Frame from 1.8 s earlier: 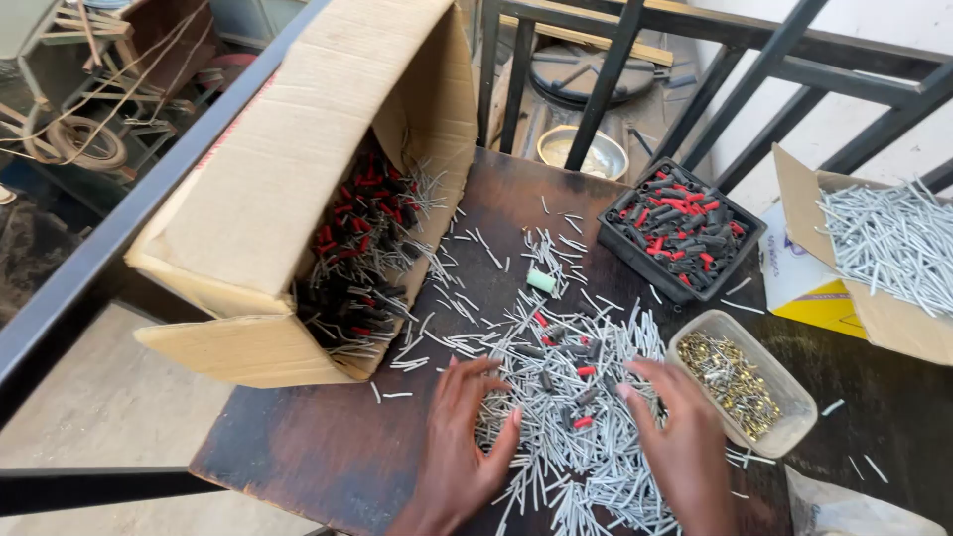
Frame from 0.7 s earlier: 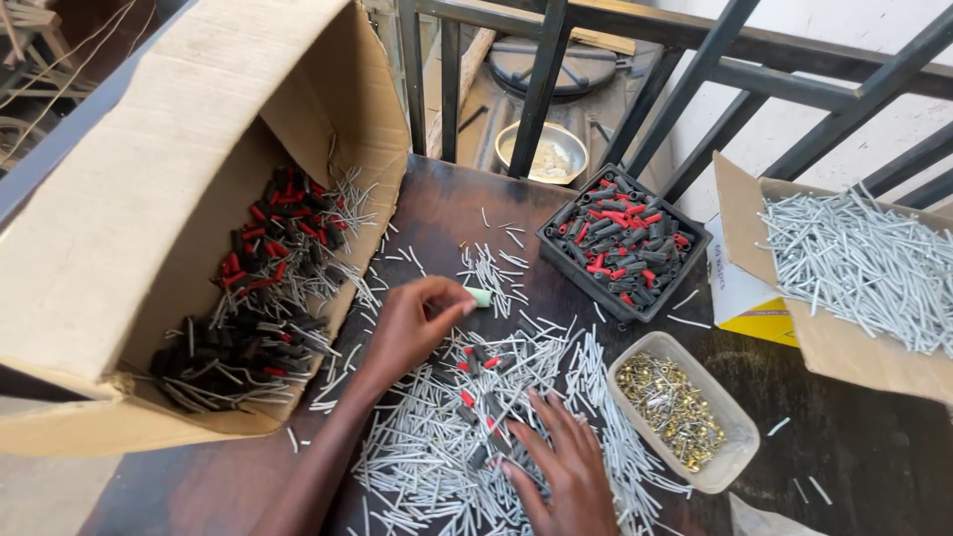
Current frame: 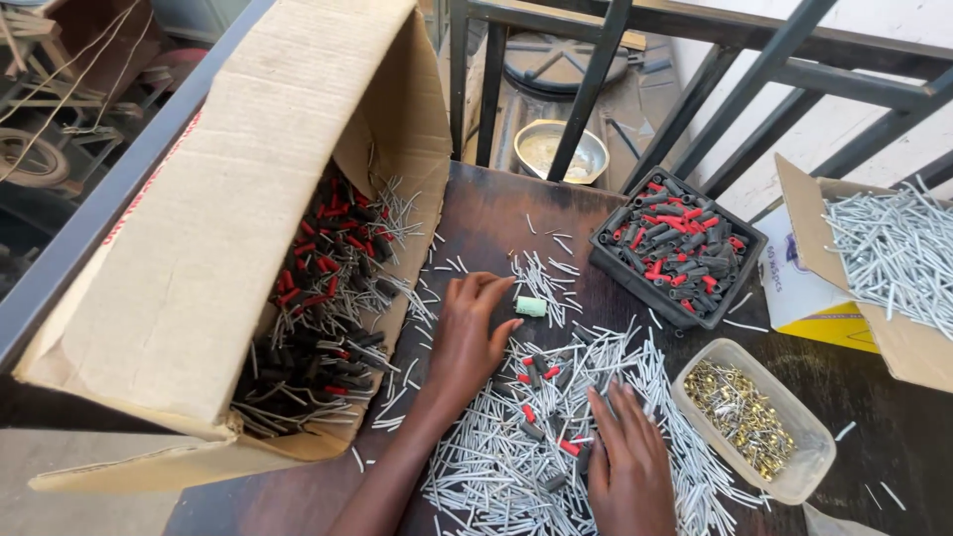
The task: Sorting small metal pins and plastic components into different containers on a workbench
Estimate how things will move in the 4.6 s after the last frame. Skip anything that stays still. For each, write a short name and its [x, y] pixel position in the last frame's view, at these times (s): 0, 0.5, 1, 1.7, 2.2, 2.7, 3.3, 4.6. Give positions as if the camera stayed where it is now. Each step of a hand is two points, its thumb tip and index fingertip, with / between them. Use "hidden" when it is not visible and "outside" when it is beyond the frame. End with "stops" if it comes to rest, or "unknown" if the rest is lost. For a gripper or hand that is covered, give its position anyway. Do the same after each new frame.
pale green plastic connector: [530, 307] [504, 295] [461, 276] stops
loose heap of grey pins: [551, 439] [544, 428] [552, 433] [540, 439] [536, 442] [550, 447] [557, 455] [587, 473]
left hand: [517, 319]/[511, 278] [493, 306]/[501, 284] [468, 288]/[458, 262] [460, 288]/[446, 273] [476, 288]/[472, 279] [505, 344]/[502, 314] [501, 475]/[472, 402] [552, 403]/[559, 374]
right hand: [597, 440]/[591, 385] [598, 462]/[557, 421] [594, 425]/[609, 376] [566, 435]/[550, 410] [571, 443]/[564, 430] [615, 440]/[622, 420] [562, 469]/[594, 406] [557, 496]/[601, 424]

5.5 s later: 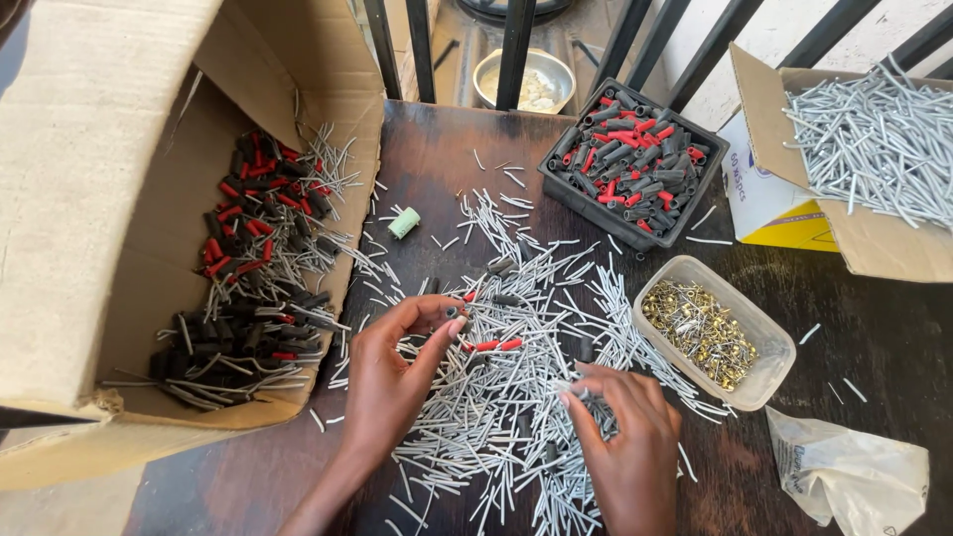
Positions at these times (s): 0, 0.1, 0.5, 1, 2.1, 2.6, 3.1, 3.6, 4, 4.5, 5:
black plastic sleeve: [451, 313] [463, 317] [533, 298] hidden hidden hidden hidden hidden hidden hidden hidden
grey metal pin: [572, 390] [576, 410] [672, 418] hidden hidden hidden hidden hidden hidden hidden hidden
left hand: [461, 320]/[464, 313] [473, 325]/[473, 319] [550, 311]/[531, 300] [660, 99]/[655, 87] [516, 296]/[516, 285] [497, 298]/[487, 294] [504, 328]/[496, 320] [667, 134]/[659, 116] [621, 226]/[600, 201] [518, 361]/[506, 347] [520, 353]/[513, 351]
right hand: [561, 400]/[570, 395] [569, 412]/[570, 412] [675, 408]/[677, 410] outside [565, 341]/[571, 314] [519, 314]/[524, 307] [679, 407]/[678, 407] [930, 190]/[928, 206] [805, 280]/[789, 277] [538, 353]/[548, 315] [541, 358]/[542, 331]

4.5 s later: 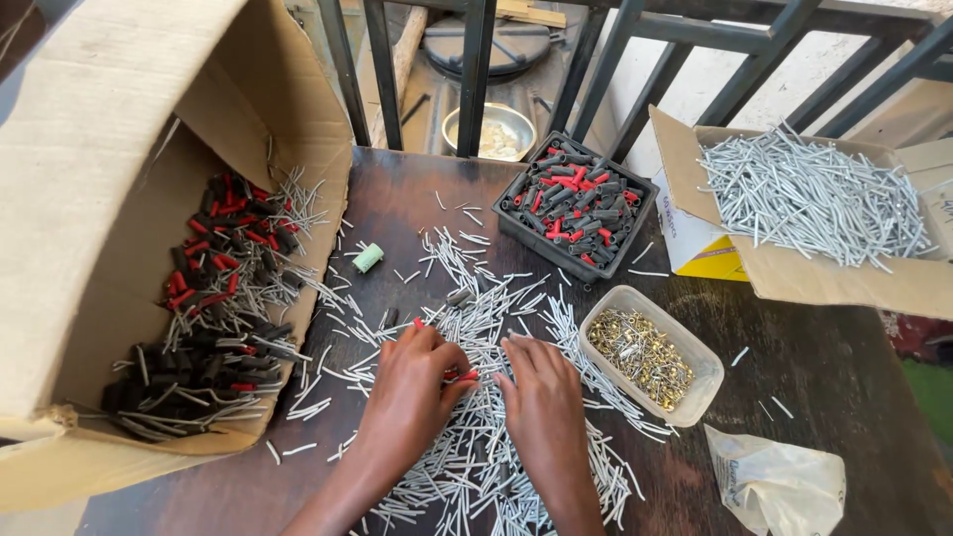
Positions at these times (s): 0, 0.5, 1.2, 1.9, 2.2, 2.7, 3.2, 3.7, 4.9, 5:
red plastic sleeve: [469, 377] [473, 378] [474, 373] [476, 368] [473, 349] [532, 316] [586, 181] hidden hidden hidden
grey metal pin: hidden hidden [500, 369] [507, 372] [621, 422] [763, 481] hidden hidden hidden hidden
left hand: [476, 384]/[464, 370] [478, 375]/[471, 374] [480, 371]/[471, 372] [483, 365]/[476, 365] [484, 353]/[474, 344] [545, 317]/[533, 309] [592, 190]/[582, 170] [513, 220]/[497, 194] [455, 374]/[448, 372] [454, 361]/[443, 362]
right hand: [495, 376]/[503, 339] [497, 379]/[497, 354] [500, 371]/[498, 363] [518, 385]/[516, 380] [641, 410]/[636, 408] [797, 462]/[763, 469] [878, 242]/[884, 250] [843, 197]/[841, 190] [516, 392]/[522, 377] [523, 385]/[530, 377]

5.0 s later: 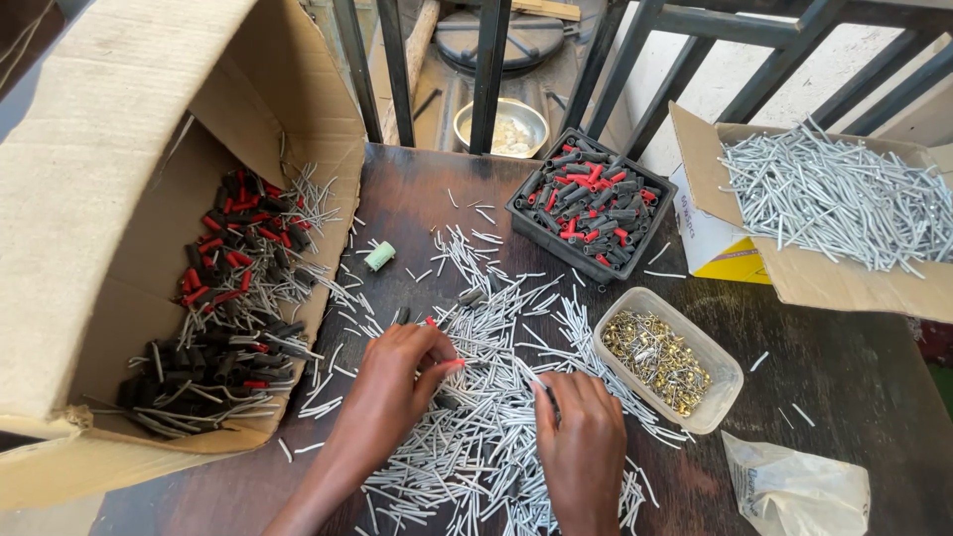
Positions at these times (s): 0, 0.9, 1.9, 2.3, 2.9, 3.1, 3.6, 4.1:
red plastic sleeve: [456, 363] [473, 359] [601, 184] hidden hidden hidden hidden hidden
grey metal pin: [529, 374] [556, 395] hidden hidden hidden hidden hidden hidden
grey metal pin: hidden hidden hidden hidden hidden hidden [543, 396] [820, 346]
left hand: [463, 365]/[452, 365] [481, 366]/[485, 343] [607, 193]/[596, 176] [482, 254]/[463, 223] [458, 370]/[454, 356] [455, 355]/[448, 345] [465, 310]/[459, 304] [560, 210]/[552, 202]
right hand: [533, 390]/[539, 381] [561, 408]/[560, 394] [882, 207]/[894, 214] [921, 227]/[916, 227] [504, 362]/[499, 339] [481, 360]/[482, 340] [544, 407]/[549, 397] [836, 370]/[837, 366]

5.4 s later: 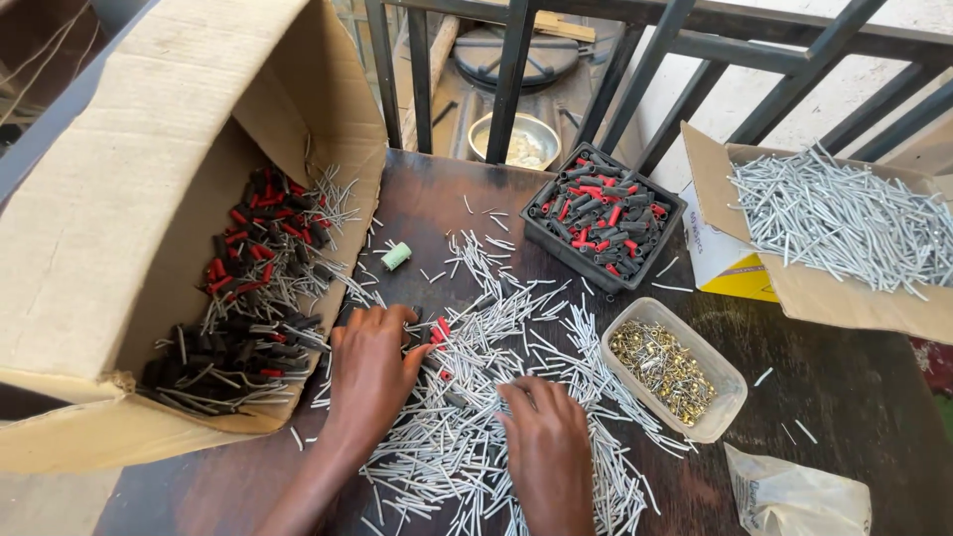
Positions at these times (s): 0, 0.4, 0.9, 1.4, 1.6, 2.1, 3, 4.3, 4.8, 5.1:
loose heap of grey pins: [476, 427] [476, 427] [476, 427] [476, 427] [476, 427] [476, 427] [489, 420] [506, 420] stops
grey metal pin: hidden [534, 388] [535, 418] [816, 358] [914, 286] hidden hidden hidden hidden hidden
left hand: [431, 349]/[415, 322] [437, 339]/[429, 335] [489, 359]/[479, 348] [563, 204]/[553, 195] [571, 196]/[558, 182] [441, 235]/[429, 225] [492, 311]/[486, 294] [482, 364]/[477, 360] [533, 364]/[522, 356] [590, 245]/[577, 239]
right hand: [502, 420]/[502, 382] [540, 403]/[542, 382] [544, 418]/[552, 413] [823, 369]/[833, 363] [904, 295]/[924, 294] [860, 215]/[874, 207] [494, 459]/[513, 408] [570, 406]/[567, 394] [668, 419]/[685, 407] [818, 359]/[831, 351]

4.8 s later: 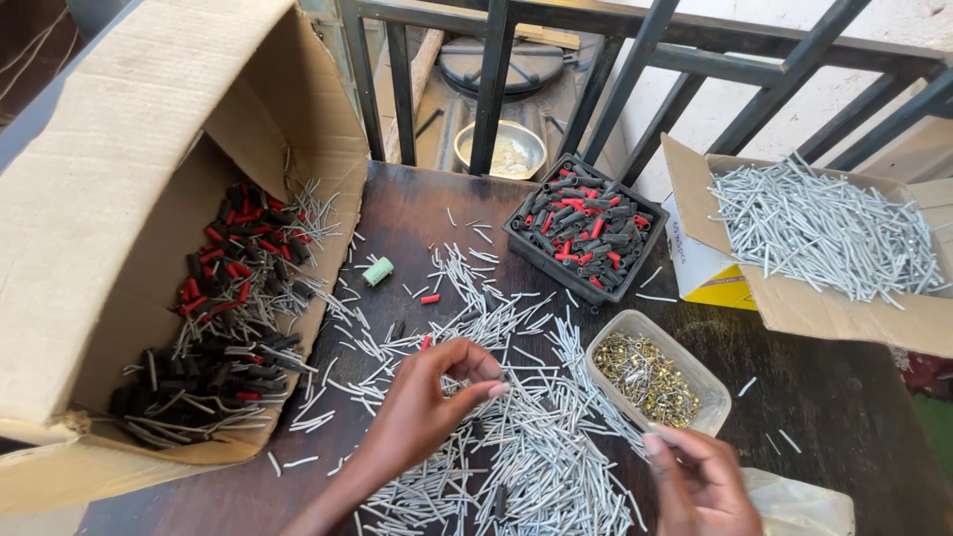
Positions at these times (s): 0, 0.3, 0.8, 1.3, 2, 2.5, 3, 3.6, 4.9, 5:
grey metal pin: hidden hidden hidden hidden [531, 414] [558, 441] [723, 346] hidden hidden hidden
left hand: [512, 386]/[501, 377] [569, 262]/[556, 256] [571, 220]/[558, 205] [464, 262]/[460, 253] [485, 305]/[476, 296] [475, 304]/[489, 297] [578, 240]/[567, 227] [592, 175]/[601, 173] [471, 337]/[466, 329] [471, 328]/[467, 326]
right hand: [649, 438]/[666, 425] [795, 375]/[808, 368] [869, 221]/[874, 218] [723, 312]/[719, 312] [525, 419]/[531, 396] [567, 452]/[570, 438] [756, 370]/[758, 363] [840, 255]/[848, 255] [509, 416]/[513, 397] [516, 407]/[520, 388]

